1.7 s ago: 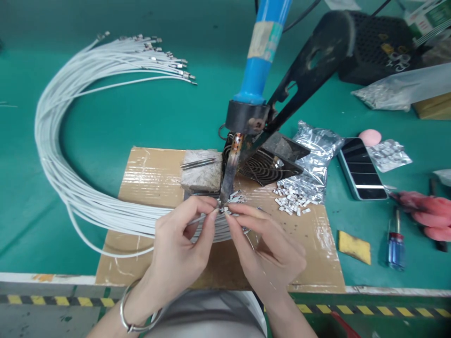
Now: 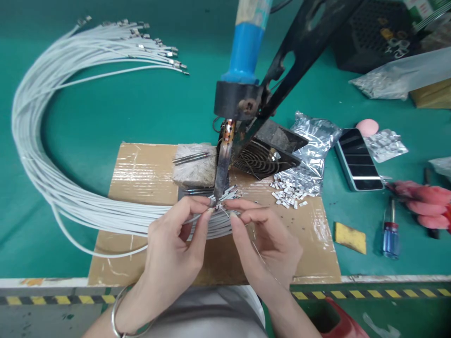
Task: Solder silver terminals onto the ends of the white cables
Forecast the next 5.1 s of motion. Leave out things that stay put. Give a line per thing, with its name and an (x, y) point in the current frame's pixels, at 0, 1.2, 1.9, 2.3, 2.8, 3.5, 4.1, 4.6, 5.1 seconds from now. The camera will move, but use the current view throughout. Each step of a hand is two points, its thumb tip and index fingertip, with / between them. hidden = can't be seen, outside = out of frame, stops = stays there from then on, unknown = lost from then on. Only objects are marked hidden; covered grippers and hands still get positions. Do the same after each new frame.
white cable: (109, 255) (104, 253) (104, 256) hidden hidden (121, 267) (126, 270) (121, 265) (106, 279)
thin solder wire: (254, 246) (252, 244) (251, 242) (251, 243) (252, 244) (256, 243) (259, 251) (295, 226) (303, 224)
small silver terminal: (219, 207) (219, 205) (219, 204) (219, 204) (219, 205) (223, 218) (224, 223) (239, 287) hidden
left hand: (204, 213)/(210, 221) (204, 212)/(209, 219) (205, 210)/(208, 218) (205, 211)/(209, 219) (207, 209)/(211, 217) (210, 224)/(213, 235) (209, 230)/(214, 238) (218, 275)/(229, 292) (188, 252)/(200, 242)
right hand: (231, 221)/(234, 229) (227, 218)/(229, 224) (228, 219)/(230, 224) (228, 220)/(230, 227) (228, 220)/(231, 227) (229, 215)/(227, 228) (229, 219)/(226, 231) (328, 225)/(271, 222) (315, 217)/(281, 215)

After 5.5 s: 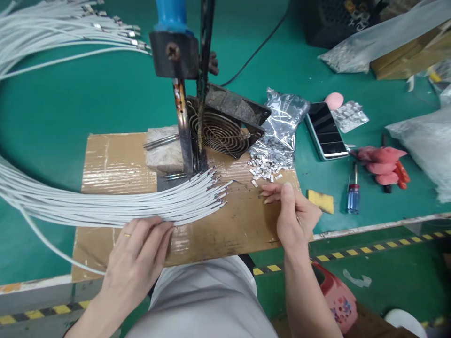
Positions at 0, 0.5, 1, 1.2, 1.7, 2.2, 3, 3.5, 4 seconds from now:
thin solder wire: (278, 194) (277, 211) (266, 209) (254, 236) (248, 241) (247, 243) (246, 240) (255, 226) (242, 235)
small silver terminal: hidden hidden (246, 195) (221, 218) (212, 227) (211, 229) (211, 231) (224, 223) (211, 234)
left hand: (164, 228)/(177, 228) (182, 259)/(197, 249) (211, 228)/(213, 241) (213, 226)/(207, 240) (209, 224)/(202, 240) (206, 226)/(198, 238) (204, 228)/(203, 244) stops
right hand: (285, 184)/(262, 191) (252, 182)/(251, 185) (247, 199)/(243, 200) (219, 221)/(214, 221) (210, 229)/(205, 224) (208, 229)/(202, 225) (207, 233)/(199, 230) (221, 215)/(216, 219) (206, 230)/(205, 231)

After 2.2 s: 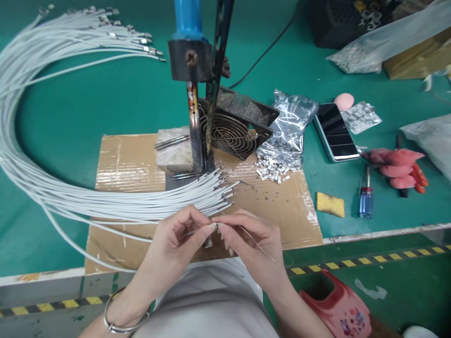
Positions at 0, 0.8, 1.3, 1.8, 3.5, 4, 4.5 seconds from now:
red-handled scissors: (417, 175) (417, 175) (417, 175) (417, 175) hidden (434, 227) (233, 270)
white cable: (125, 234) (122, 238) (121, 239) (121, 238) (124, 246) (119, 245) (118, 243)
thin solder wire: (255, 242) (254, 239) (263, 226) (250, 234) hidden hidden hidden
small silver terminal: (218, 228) (218, 230) (232, 222) (218, 232) (249, 199) stops
left hand: (213, 224)/(205, 236) (211, 227)/(210, 243) (207, 227)/(205, 243) (209, 226)/(208, 244) (211, 227)/(216, 235) (207, 226)/(211, 239) (206, 233)/(212, 244)
right hand: (215, 228)/(210, 223) (215, 231)/(207, 229) (229, 214)/(223, 218) (214, 228)/(212, 229) unknown

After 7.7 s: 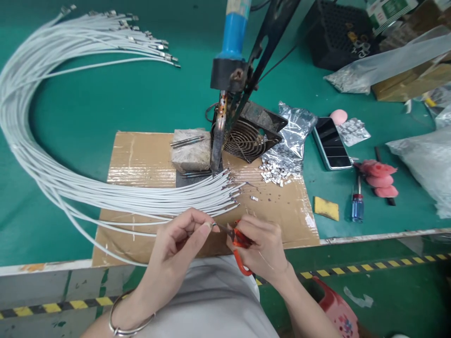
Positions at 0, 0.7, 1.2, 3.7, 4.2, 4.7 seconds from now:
red-handled scissors: (238, 243) (237, 246) (234, 246) (388, 193) stops
left hand: (216, 222)/(215, 234) (214, 226)/(214, 242) (216, 226)/(219, 238) (212, 213)/(205, 224) (212, 210)/(207, 227) (214, 214)/(213, 231)
right hand: (233, 227)/(251, 251) (234, 231)/(250, 257) (232, 233)/(241, 258) unknown

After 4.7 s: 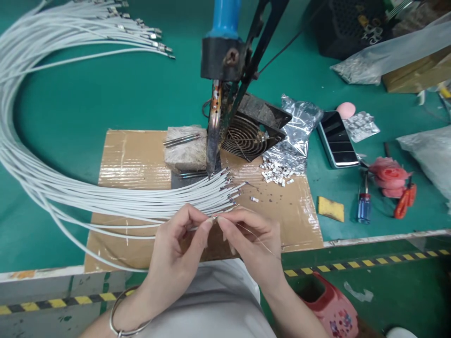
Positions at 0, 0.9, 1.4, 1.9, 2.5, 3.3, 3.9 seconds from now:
thin solder wire: (255, 237) (258, 238) (257, 233) (259, 238) (248, 248) (280, 223) (289, 224)
small silver terminal: (254, 199) (254, 199) (254, 199) (254, 199) (254, 199) (253, 198) (247, 208)
left hand: (211, 220)/(209, 238) (217, 227)/(207, 249) (215, 244)/(212, 266) (208, 229)/(213, 244) (205, 225)/(208, 240) (203, 213)/(203, 229) (207, 216)/(204, 228)
right hand: (215, 221)/(211, 228) (213, 233)/(212, 231) (219, 248)/(218, 249) (217, 231)/(214, 229) (215, 224)/(209, 230) (256, 198)/(254, 204) (246, 208)/(249, 208)

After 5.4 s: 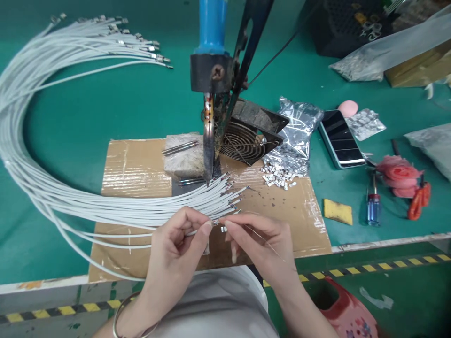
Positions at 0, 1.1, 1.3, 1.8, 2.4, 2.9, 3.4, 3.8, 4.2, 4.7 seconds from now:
thin solder wire: (262, 238) (262, 245) (262, 248) (263, 245) (260, 253) (258, 250) (269, 264) (267, 245) (265, 248) (254, 252)
small silver terminal: (223, 229) (220, 233) (220, 231) (223, 230) (223, 234) (218, 232) (216, 237) (224, 239) (222, 238) (215, 235)
left hand: (214, 223)/(211, 236) (210, 225)/(212, 235) (211, 225)/(211, 235) (205, 219)/(208, 228) (208, 223)/(209, 234) (212, 227)/(210, 245) (217, 231)/(210, 248) (213, 232)/(216, 244) (209, 234)/(214, 249) (207, 226)/(209, 238)
right hand: (222, 226)/(216, 225) (217, 233)/(216, 230) (218, 233)/(214, 229) (218, 233)/(216, 232) (226, 235)/(216, 230) (222, 231)/(212, 224) (233, 237)/(212, 234) (223, 239)/(219, 235) (219, 236)/(217, 236) (217, 230)/(212, 236)

